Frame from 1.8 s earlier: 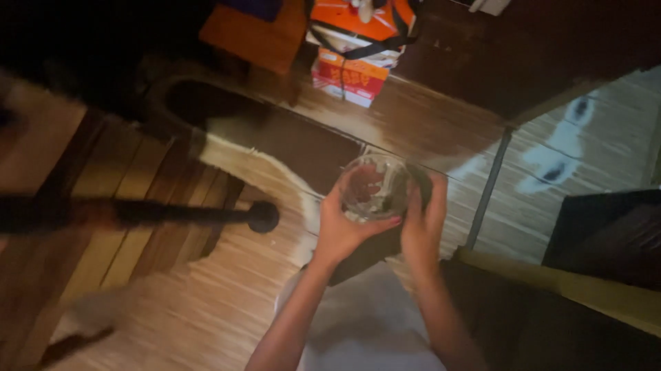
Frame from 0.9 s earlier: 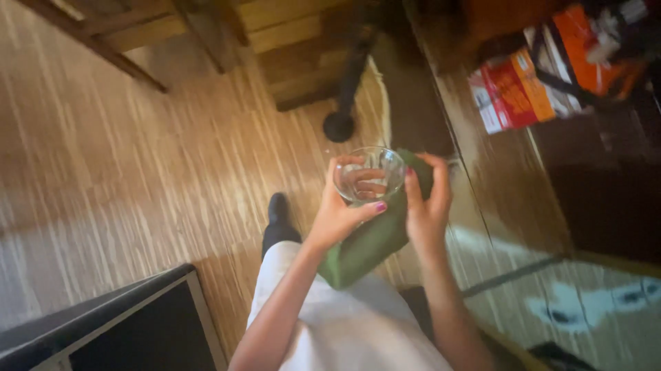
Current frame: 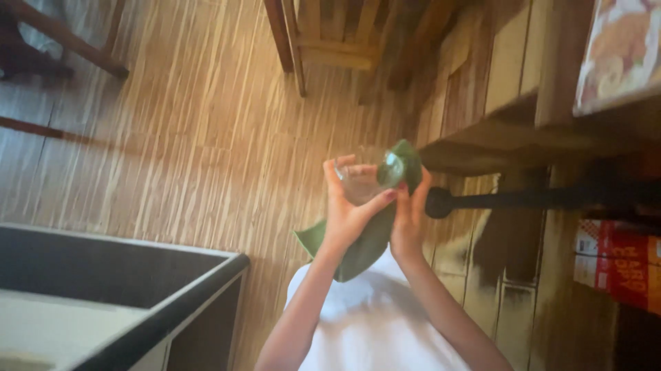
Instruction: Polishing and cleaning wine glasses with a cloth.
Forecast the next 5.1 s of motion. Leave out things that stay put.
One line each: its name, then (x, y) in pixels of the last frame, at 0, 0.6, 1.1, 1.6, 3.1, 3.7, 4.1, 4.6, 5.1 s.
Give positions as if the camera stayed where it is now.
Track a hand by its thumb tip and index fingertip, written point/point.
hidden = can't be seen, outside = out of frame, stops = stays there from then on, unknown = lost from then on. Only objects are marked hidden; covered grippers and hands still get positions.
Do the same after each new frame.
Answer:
clear drinking glass: (367, 177) outside outside outside outside outside outside outside outside
green cloth: (370, 227) (336, 3) outside outside outside outside outside outside outside
left hand: (394, 195)/(354, 157) outside outside outside outside outside outside outside outside
right hand: (404, 182)/(414, 160) outside outside outside outside outside outside outside outside

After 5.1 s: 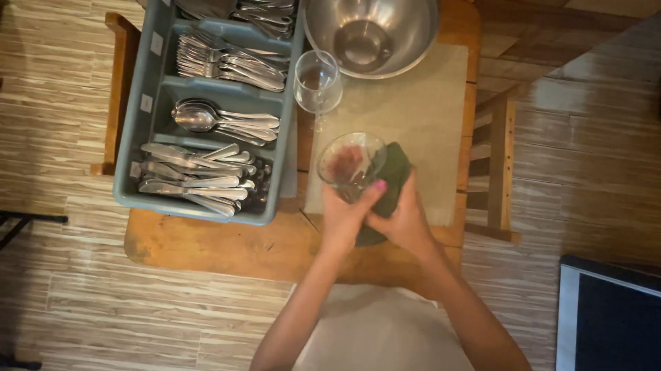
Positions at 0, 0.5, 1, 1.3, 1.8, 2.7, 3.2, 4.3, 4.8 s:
clear drinking glass: (351, 166) (342, 157) (383, 183) (372, 144) (374, 155) (367, 128) (369, 128) (347, 103) (347, 103)
green cloth: (388, 188) (392, 200) (436, 189) (411, 189) (407, 176) (384, 147) (386, 150) (511, 253) outside
left hand: (379, 186)/(345, 151) (374, 188)/(359, 165) (405, 213)/(395, 178) (400, 170)/(391, 142) (386, 172)/(371, 138) (368, 152)/(350, 111) (358, 151)/(346, 128) (473, 239)/(476, 232) (635, 281)/(642, 275)
right hand: (362, 209)/(394, 162) (388, 212)/(405, 175) (435, 182)/(454, 153) (401, 194)/(421, 168) (401, 174)/(424, 121) (369, 133)/(384, 95) (372, 131)/(386, 91) (511, 242)/(550, 221) outside

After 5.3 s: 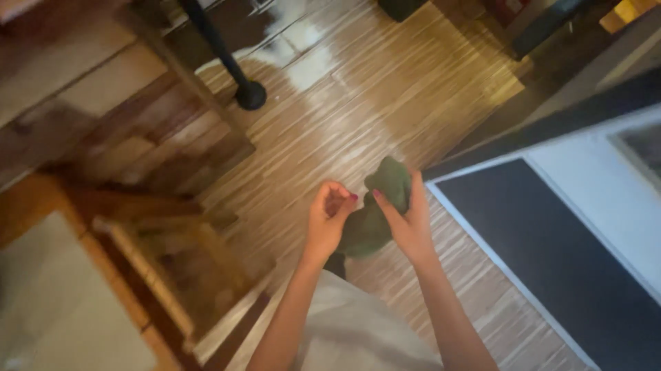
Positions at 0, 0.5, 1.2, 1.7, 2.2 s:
green cloth: (376, 208) outside outside outside outside
left hand: (354, 197)/(346, 197) outside outside outside outside
right hand: (376, 192)/(392, 168) outside outside outside outside

